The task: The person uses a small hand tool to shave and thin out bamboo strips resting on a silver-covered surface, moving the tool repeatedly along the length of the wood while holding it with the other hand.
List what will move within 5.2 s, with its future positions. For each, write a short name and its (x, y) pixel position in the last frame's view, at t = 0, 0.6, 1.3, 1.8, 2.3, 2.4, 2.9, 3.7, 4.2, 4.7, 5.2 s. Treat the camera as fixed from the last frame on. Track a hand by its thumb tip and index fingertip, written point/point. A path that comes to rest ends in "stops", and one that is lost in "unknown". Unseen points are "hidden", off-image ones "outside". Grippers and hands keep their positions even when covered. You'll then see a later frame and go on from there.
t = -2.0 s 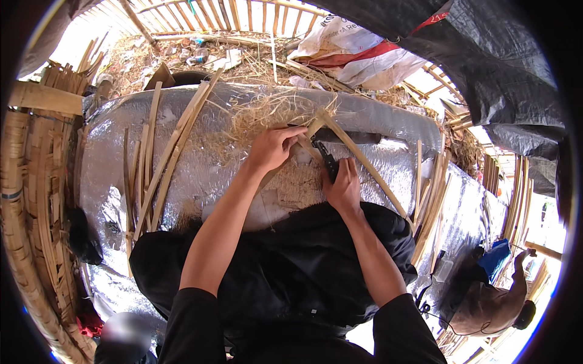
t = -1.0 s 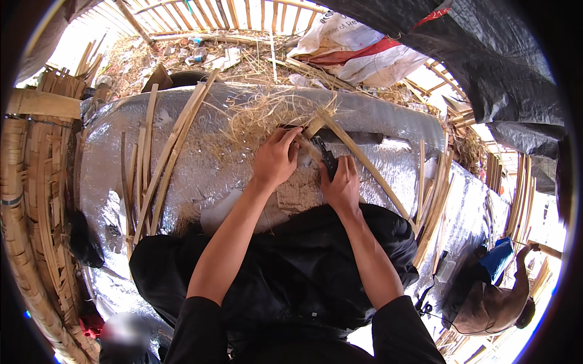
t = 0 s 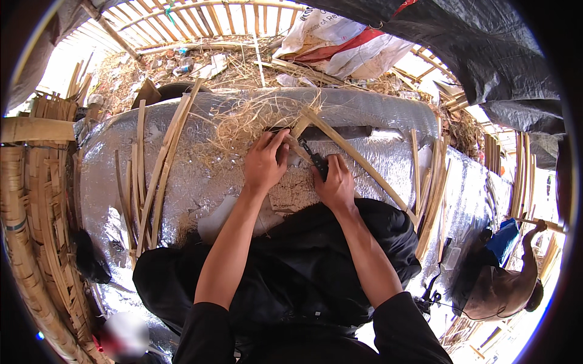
small black claw hammer: (317, 161) (319, 158) (324, 149) (317, 149) (329, 151) (315, 151) (339, 149) (307, 160) (337, 145) (337, 138) (326, 146)
right hand: (314, 169)/(326, 163) (317, 169)/(328, 163) (316, 158)/(327, 154) (312, 159)/(327, 152) (313, 163)/(325, 155) (313, 160)/(325, 152) (318, 162)/(332, 152) (306, 163)/(299, 176) (317, 159)/(328, 156) (324, 156)/(335, 151) (315, 157)/(327, 149)

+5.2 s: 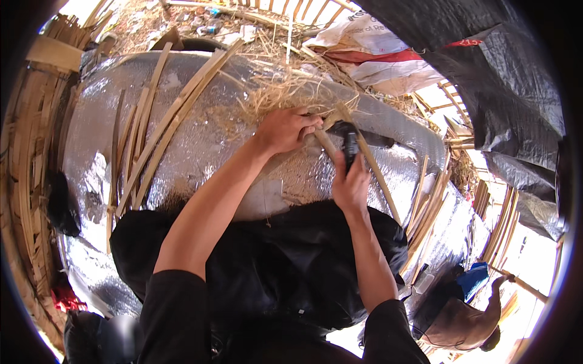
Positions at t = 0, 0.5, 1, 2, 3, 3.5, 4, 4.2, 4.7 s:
small black claw hammer: (350, 146) (342, 150) (345, 150) (350, 137) (350, 132) (355, 130) (353, 128) (388, 111) (368, 131)
triangular frame of bamboo strips: (333, 154) (330, 150) (332, 149) (335, 144) (338, 141) (342, 144) (343, 144) (339, 147) (342, 143)
left hand: (312, 127)/(319, 121) (304, 145)/(298, 127) (317, 125)/(302, 140) (322, 110)/(310, 119) (325, 111)/(313, 121) (329, 110)/(320, 118) (322, 119)/(321, 123) (319, 121)/(317, 123) (325, 127)/(322, 123)
right hand: (337, 153)/(349, 149) (331, 160)/(346, 157) (334, 159)/(347, 158) (343, 146)/(353, 148) (346, 139)/(359, 137) (359, 135)/(369, 133) (346, 136)/(358, 136) (362, 127)/(370, 129) (356, 137)/(367, 132)

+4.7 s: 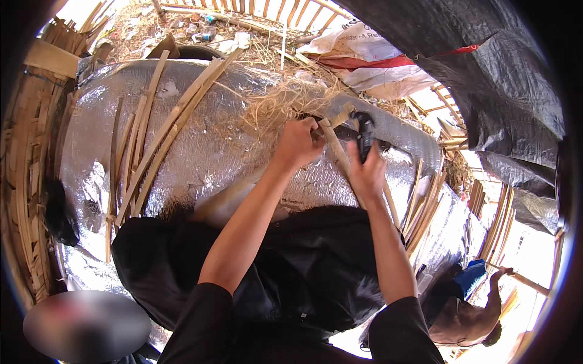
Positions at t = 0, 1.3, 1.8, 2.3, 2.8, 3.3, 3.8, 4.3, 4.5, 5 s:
small black claw hammer: (364, 138) (340, 143) (342, 150) (345, 151) (364, 143) (352, 151) (385, 139) (351, 151) (377, 161) (373, 146)
left hand: (322, 135)/(319, 131) (316, 147)/(316, 131) (314, 147)/(322, 122) (316, 142)/(328, 124) (318, 135)/(328, 124) (322, 133)/(331, 123) (321, 136)/(329, 126) (323, 133)/(333, 121) (324, 138)/(334, 127) (319, 136)/(330, 122)
right hand: (352, 145)/(363, 140) (335, 151)/(347, 145) (335, 157)/(348, 153) (339, 159)/(349, 157) (354, 155)/(364, 151) (350, 161)/(360, 161) (365, 155)/(370, 157) (350, 162)/(361, 158) (352, 163)/(358, 165) (357, 156)/(366, 155)

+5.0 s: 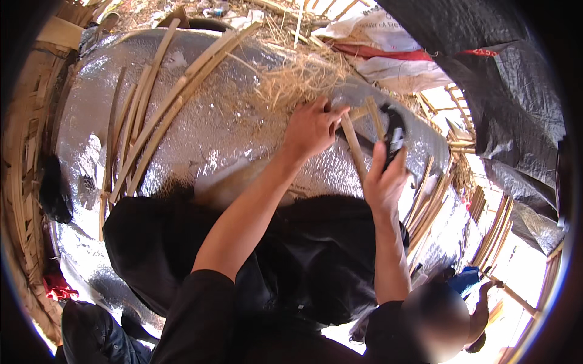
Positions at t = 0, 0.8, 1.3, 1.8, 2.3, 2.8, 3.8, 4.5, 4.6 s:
small black claw hammer: (394, 138) (380, 143) (378, 143) (372, 140) (365, 143) (365, 143) (361, 140) (373, 120) (372, 120)
left hand: (338, 121)/(350, 108) (342, 125)/(347, 105) (353, 115)/(343, 123) (337, 115)/(340, 100) (333, 126)/(344, 114) (333, 121)/(346, 111) (336, 122)/(345, 109) (345, 106)/(332, 116) (343, 106)/(330, 116)
right hand: (376, 147)/(385, 147) (365, 150)/(379, 150) (356, 151)/(373, 151) (353, 149)/(372, 147) (356, 151)/(370, 150) (360, 152)/(370, 148) (360, 150)/(372, 146) (356, 123)/(369, 131) (354, 123)/(367, 131)

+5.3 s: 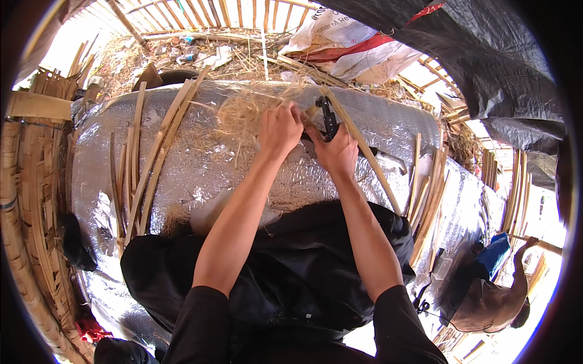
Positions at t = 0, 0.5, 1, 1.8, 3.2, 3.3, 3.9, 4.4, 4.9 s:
small black claw hammer: (328, 119) (330, 132) (333, 138) (345, 138) (339, 130) (348, 121) (335, 138) (327, 139) (354, 126)
triangular frame of bamboo strips: (321, 143) (321, 141) (325, 143) (327, 143) (331, 143) (332, 135) (327, 139) (328, 146) (334, 147)
left hand: (298, 110)/(294, 109) (297, 127)/(298, 108) (302, 125)/(304, 110) (300, 123)/(304, 109) (302, 126)/(307, 111) (300, 124)/(305, 108) (303, 136)/(296, 112) (302, 114)/(296, 126) (327, 90)/(318, 97)
right hand: (312, 130)/(337, 128) (317, 142)/(337, 135) (327, 149)/(338, 143) (334, 145)/(344, 136) (337, 131)/(347, 121) (339, 133)/(349, 124) (332, 145)/(347, 137) (327, 148)/(342, 142) (353, 137)/(364, 133)

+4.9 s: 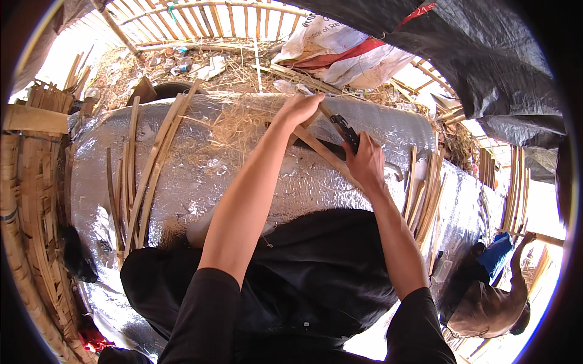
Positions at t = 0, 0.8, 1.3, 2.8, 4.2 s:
small black claw hammer: (347, 134) (357, 132) (356, 149) (398, 154) (363, 171)
triangular frame of bamboo strips: (328, 156) (330, 160) (326, 158) (330, 167) (334, 170)
left hand: (319, 98)/(310, 106) (322, 101)/(317, 115) (310, 100)/(308, 111) (310, 107)/(304, 114) (282, 165)/(280, 153)
right hand: (346, 145)/(357, 141) (346, 141)/(362, 143) (350, 160)/(366, 151) (390, 166)/(392, 156) (357, 181)/(370, 172)

